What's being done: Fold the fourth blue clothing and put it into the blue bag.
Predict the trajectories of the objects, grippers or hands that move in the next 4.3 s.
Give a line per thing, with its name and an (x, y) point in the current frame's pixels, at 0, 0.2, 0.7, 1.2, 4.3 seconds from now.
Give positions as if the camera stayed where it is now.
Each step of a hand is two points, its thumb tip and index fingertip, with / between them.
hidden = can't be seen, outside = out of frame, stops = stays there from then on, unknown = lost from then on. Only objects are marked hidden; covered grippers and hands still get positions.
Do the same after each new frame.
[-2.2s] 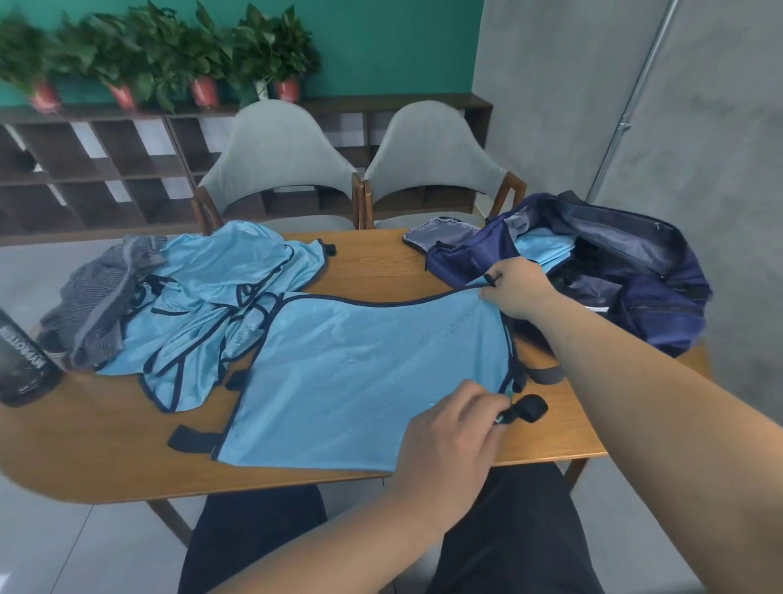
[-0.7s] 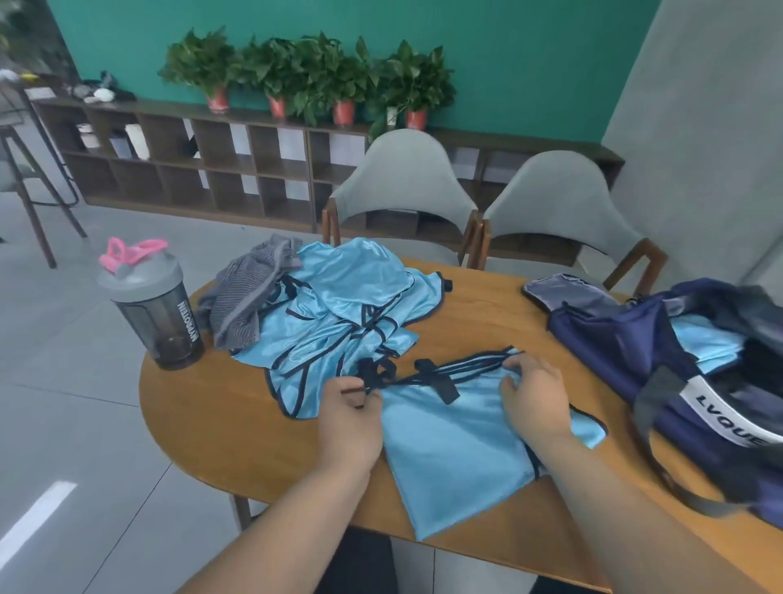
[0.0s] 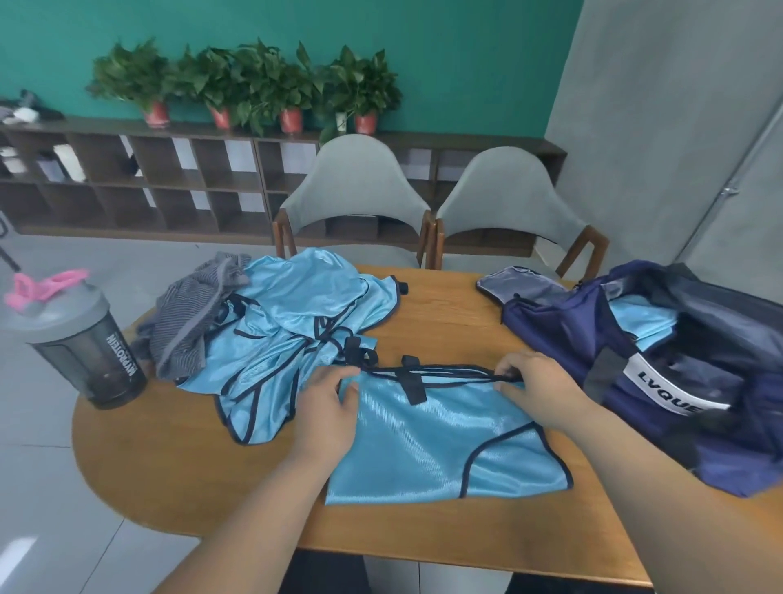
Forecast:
light blue sports bib with black trim: (440, 435) (439, 431) (432, 430) (452, 420) (449, 408)
left hand: (352, 384)/(358, 369) (350, 387)/(352, 363) (400, 404)/(394, 371) (468, 455)/(433, 381) (446, 421)/(420, 363)
right hand: (496, 387)/(497, 380) (498, 373)/(499, 367) (458, 390)/(460, 372) (465, 416)/(475, 379) (449, 418)/(445, 385)

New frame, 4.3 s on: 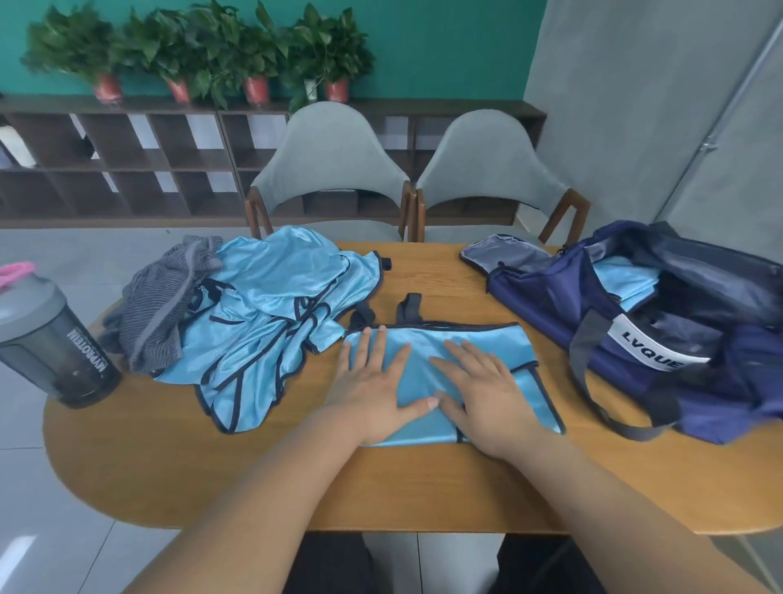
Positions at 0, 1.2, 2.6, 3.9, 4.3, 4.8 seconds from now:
light blue sports bib with black trim: (438, 382) (452, 385) (441, 385) (443, 392) (407, 393) (401, 383)
left hand: (436, 395)/(407, 339) (469, 418)/(455, 363) (506, 483)/(521, 481) (427, 399)/(449, 394) (368, 419)/(378, 409) (366, 424)/(371, 405)
right hand: (439, 392)/(434, 359) (502, 364)/(502, 334) (528, 369)/(538, 351) (435, 309)/(438, 305) (399, 321)/(401, 313) (382, 348)/(373, 325)

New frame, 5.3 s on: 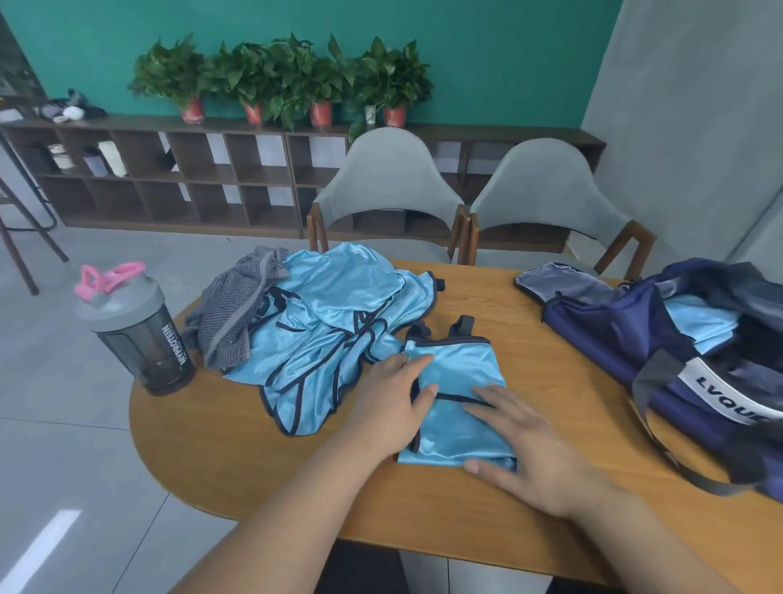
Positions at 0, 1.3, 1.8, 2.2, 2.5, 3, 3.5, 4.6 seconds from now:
light blue sports bib with black trim: (455, 402) (489, 392) (494, 397) (497, 395) (495, 393) (474, 391) (477, 395) (485, 388)
left hand: (434, 382)/(429, 351) (473, 451)/(474, 426) (464, 431)/(473, 408) (421, 377)/(432, 344) (424, 363)/(432, 335) (459, 360)/(460, 335) (478, 379)/(465, 348) (451, 435)/(460, 415)
right hand: (471, 458)/(464, 404) (544, 449)/(537, 430) (555, 452)/(547, 440) (434, 378)/(451, 368) (448, 372)/(450, 356) (480, 377)/(485, 344) (480, 380)/(483, 349) (531, 436)/(526, 430)

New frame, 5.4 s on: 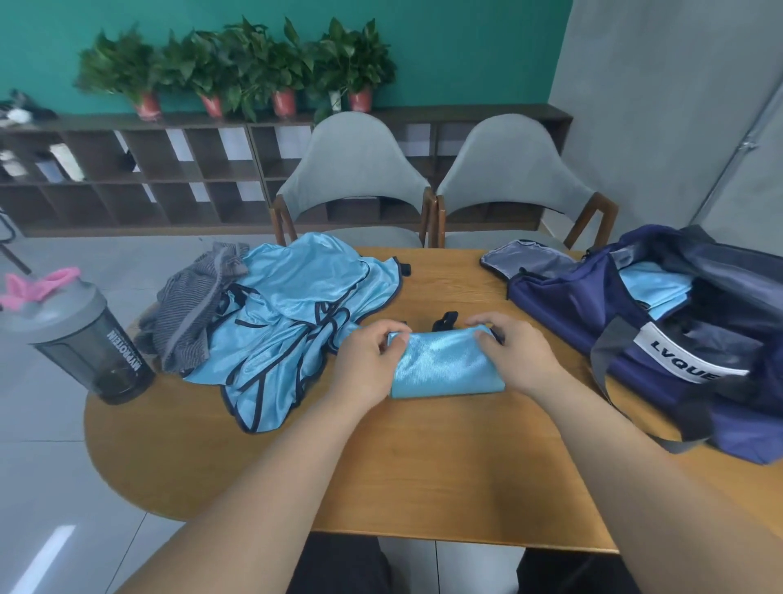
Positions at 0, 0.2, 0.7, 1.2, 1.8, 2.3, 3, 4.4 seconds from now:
light blue sports bib with black trim: (444, 363) (437, 362) (435, 364) (446, 364) (446, 361) (432, 352) (453, 374) (586, 323)
left hand: (403, 333)/(410, 332) (405, 334)/(412, 334) (404, 336)/(406, 337) (431, 357)/(425, 326) (439, 359)/(419, 321) (413, 348)/(404, 316) (409, 347)/(392, 337) (567, 295)/(569, 278)
right hand: (478, 331)/(464, 324) (469, 334)/(456, 335) (468, 336)/(463, 344) (468, 335)/(470, 318) (468, 338)/(482, 313) (442, 339)/(428, 315) (470, 348)/(486, 358) (613, 311)/(628, 277)

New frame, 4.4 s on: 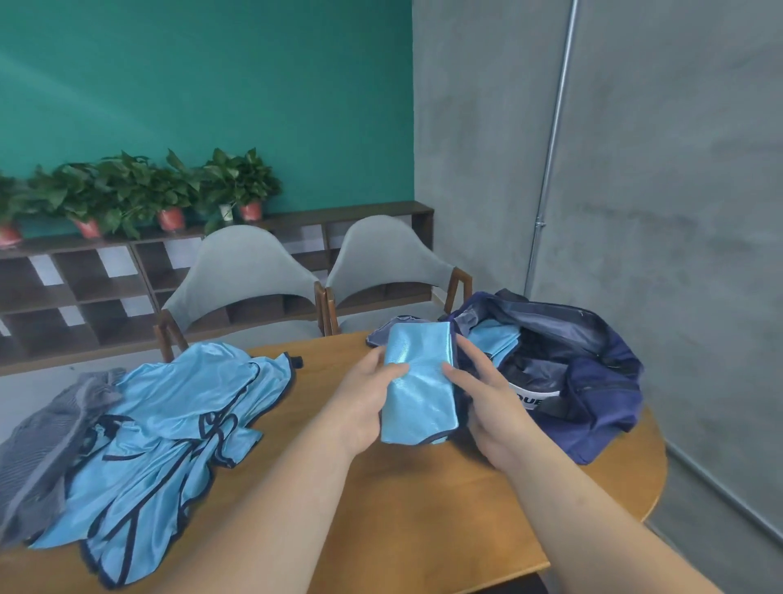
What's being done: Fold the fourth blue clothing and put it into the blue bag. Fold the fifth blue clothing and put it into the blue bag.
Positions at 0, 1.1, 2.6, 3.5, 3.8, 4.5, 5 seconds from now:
light blue sports bib with black trim: (418, 382) (492, 347) (487, 344) (492, 326) stops
left hand: (409, 362)/(409, 348) (466, 321)/(460, 309) (464, 323)/(473, 298) (433, 334)/(443, 305) (383, 357)/(390, 320) (230, 473)/(228, 430) (202, 470)/(199, 452)
right hand: (441, 368)/(451, 339) (518, 331)/(510, 325) (475, 335)/(486, 320) (456, 333)/(465, 311) (412, 345)/(419, 320) (253, 467)/(254, 429) (201, 426)/(206, 396)

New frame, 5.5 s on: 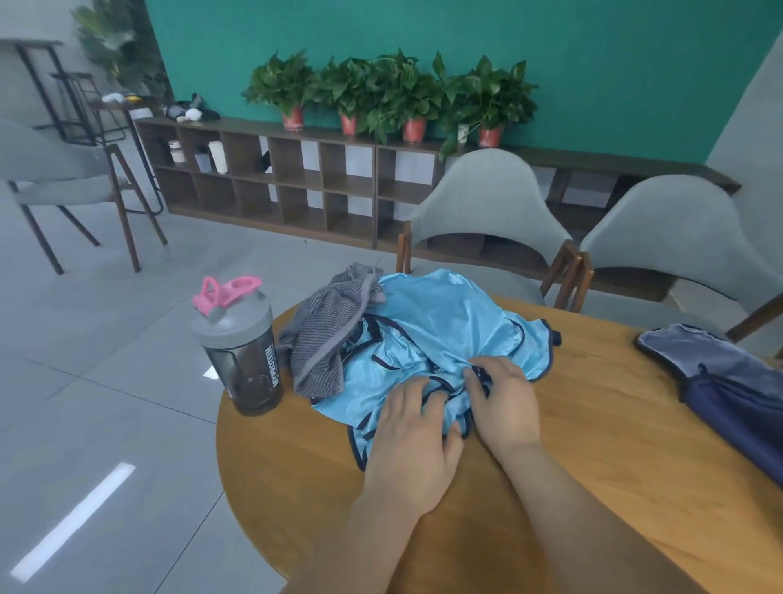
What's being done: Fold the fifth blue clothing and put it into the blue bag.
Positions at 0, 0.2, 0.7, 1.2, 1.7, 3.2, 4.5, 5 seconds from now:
light blue sports bib with black trim: (450, 321) (454, 322) (464, 342) (518, 373) (506, 383) (537, 472) (579, 446) (582, 471)
left hand: (452, 421)/(441, 398) (455, 421)/(441, 394) (470, 435)/(459, 400) (466, 441)/(460, 403) (581, 441)/(567, 443) (531, 392)/(531, 413) (598, 256)/(529, 220) (615, 535)/(605, 465)
right hand: (471, 371)/(473, 363) (507, 360)/(505, 357) (564, 423)/(557, 418) (658, 452)/(700, 429) (580, 476)/(608, 407) (672, 476)/(682, 458) (779, 333)/outside (643, 463)/(651, 435)

